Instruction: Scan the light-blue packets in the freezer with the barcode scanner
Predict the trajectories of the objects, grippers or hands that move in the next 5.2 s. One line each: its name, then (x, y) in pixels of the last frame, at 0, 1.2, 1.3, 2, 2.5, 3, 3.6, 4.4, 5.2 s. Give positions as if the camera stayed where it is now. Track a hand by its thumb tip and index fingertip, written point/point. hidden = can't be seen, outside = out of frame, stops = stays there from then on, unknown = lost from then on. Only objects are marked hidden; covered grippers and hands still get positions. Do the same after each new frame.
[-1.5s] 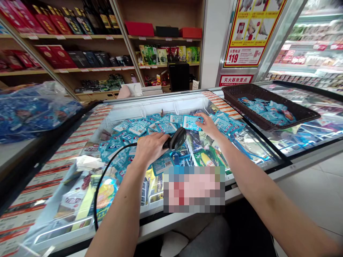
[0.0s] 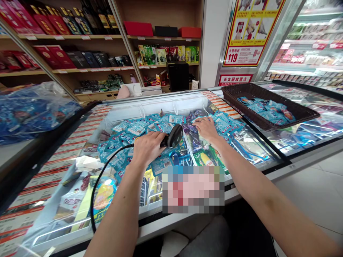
black corded barcode scanner: (173, 137) (159, 129) (156, 128) (163, 131) (168, 132) (173, 136) stops
light-blue packet: hidden (183, 129) (183, 128) (186, 127) (191, 123) (194, 119) (193, 121) (193, 121) (201, 119)
left hand: (166, 143)/(166, 137) (153, 138)/(152, 131) (150, 137)/(149, 131) (157, 139)/(156, 132) (161, 139)/(159, 133) (165, 143)/(165, 136) stops
right hand: (197, 125)/(193, 126) (185, 130)/(183, 122) (183, 131)/(181, 123) (187, 131)/(190, 121) (191, 131)/(197, 120) (201, 121)/(199, 115) (199, 122)/(197, 116) (200, 122)/(198, 116) (198, 126)/(198, 123)

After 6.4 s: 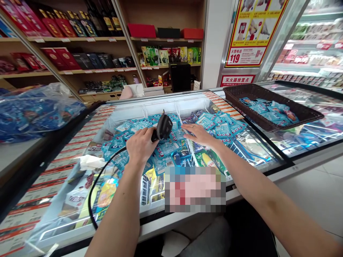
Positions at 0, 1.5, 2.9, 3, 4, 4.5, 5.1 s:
black corded barcode scanner: (162, 128) (174, 135) (166, 129) (165, 129) (151, 128) (149, 127) (154, 128)
light-blue packet: (181, 133) (191, 123) (201, 119) (202, 119) hidden hidden hidden
light-blue packet: hidden hidden hidden hidden hidden (171, 128) (179, 123)
left hand: (157, 137)/(156, 130) (167, 141)/(166, 135) (159, 137)/(158, 131) (159, 137)/(158, 131) (147, 138)/(143, 131) (145, 138)/(142, 130) (148, 138)/(147, 131)
right hand: (185, 137)/(181, 128) (195, 128)/(197, 116) (197, 127)/(198, 120) (196, 128)/(196, 125) (189, 132)/(185, 129) (170, 133)/(175, 131) (184, 129)/(190, 127)

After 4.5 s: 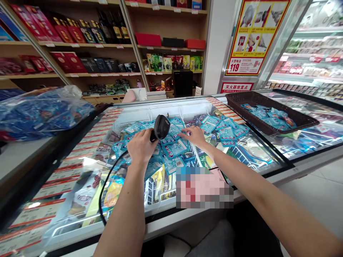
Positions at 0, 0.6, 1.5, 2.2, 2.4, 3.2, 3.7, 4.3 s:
black corded barcode scanner: (160, 128) (165, 129) (178, 136) (181, 137) (181, 136) (178, 135) (171, 133) (167, 131)
light-blue packet: (179, 129) (187, 124) (193, 126) (193, 126) (193, 125) (203, 127) (206, 125) hidden
left hand: (156, 138)/(153, 131) (159, 138)/(158, 132) (170, 144)/(171, 137) (173, 145)/(173, 137) (173, 145)/(173, 138) (171, 142)/(171, 136) (165, 140)/(164, 133) (162, 140)/(160, 133)
right hand: (179, 134)/(183, 132) (192, 131)/(197, 129) (198, 131)/(200, 130) (198, 131)/(200, 130) (198, 131)/(200, 130) (205, 129)/(205, 125) (200, 131)/(199, 130) (188, 142)/(183, 134)

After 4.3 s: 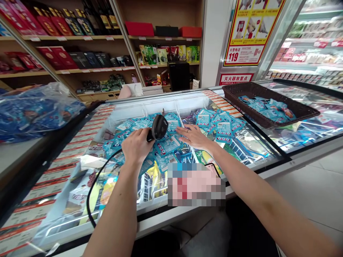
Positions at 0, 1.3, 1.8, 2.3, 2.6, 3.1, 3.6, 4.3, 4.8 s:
black corded barcode scanner: (158, 128) (163, 130) (168, 132) stops
light-blue packet: (173, 126) (184, 123) stops
left hand: (153, 138)/(151, 130) (157, 138)/(155, 131) (160, 140)/(159, 133) stops
right hand: (180, 139)/(176, 131) (188, 128)/(191, 126) (191, 125)/(191, 126) stops

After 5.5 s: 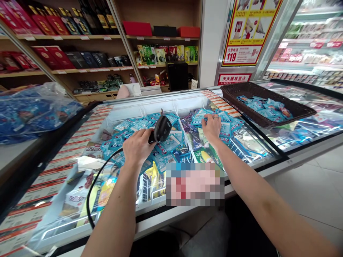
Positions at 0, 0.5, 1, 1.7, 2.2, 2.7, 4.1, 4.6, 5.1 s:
black corded barcode scanner: (161, 130) (152, 127) (150, 127) (159, 128) (160, 129) (165, 132) (171, 135) (167, 134) (166, 134)
light-blue packet: (177, 136) (177, 136) (177, 134) (177, 133) (179, 133) (185, 127) (186, 124) (201, 119) (212, 126)
left hand: (154, 138)/(153, 131) (149, 137)/(145, 130) (147, 137)/(142, 131) (153, 138)/(151, 131) (154, 137)/(153, 131) (158, 140)/(157, 133) (161, 142)/(163, 134) (158, 141)/(160, 134) (158, 141)/(159, 134)
right hand: (203, 119)/(204, 117) (194, 124)/(195, 125) (180, 137)/(181, 129) (181, 137)/(184, 131) (181, 136)/(184, 131) (190, 121)/(189, 120) (192, 121)/(190, 116) (208, 119)/(208, 112) (214, 118)/(212, 113)

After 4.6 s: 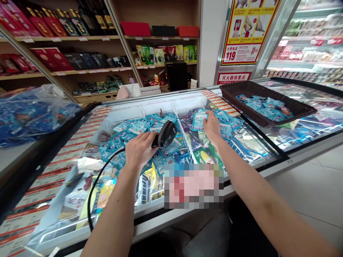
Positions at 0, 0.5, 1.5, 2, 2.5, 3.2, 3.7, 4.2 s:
black corded barcode scanner: (166, 135) (165, 135) (155, 149) (157, 156) (162, 150) (168, 145) (171, 141) (170, 141)
light-blue packet: (199, 120) (210, 126) (210, 126) (210, 126) (210, 126) hidden hidden hidden
light-blue packet: hidden hidden (174, 142) (177, 138) (187, 129) (185, 126) stops
left hand: (156, 143)/(158, 135) (156, 142)/(157, 135) (145, 159)/(147, 149) (146, 167)/(148, 154) (151, 159)/(154, 149) (158, 154)/(160, 145) (162, 150)/(164, 142) (161, 150)/(163, 141)
right hand: (207, 119)/(207, 113) (213, 118)/(211, 114) (178, 138)/(178, 138) (178, 149)/(182, 137) (193, 129)/(193, 121) stops

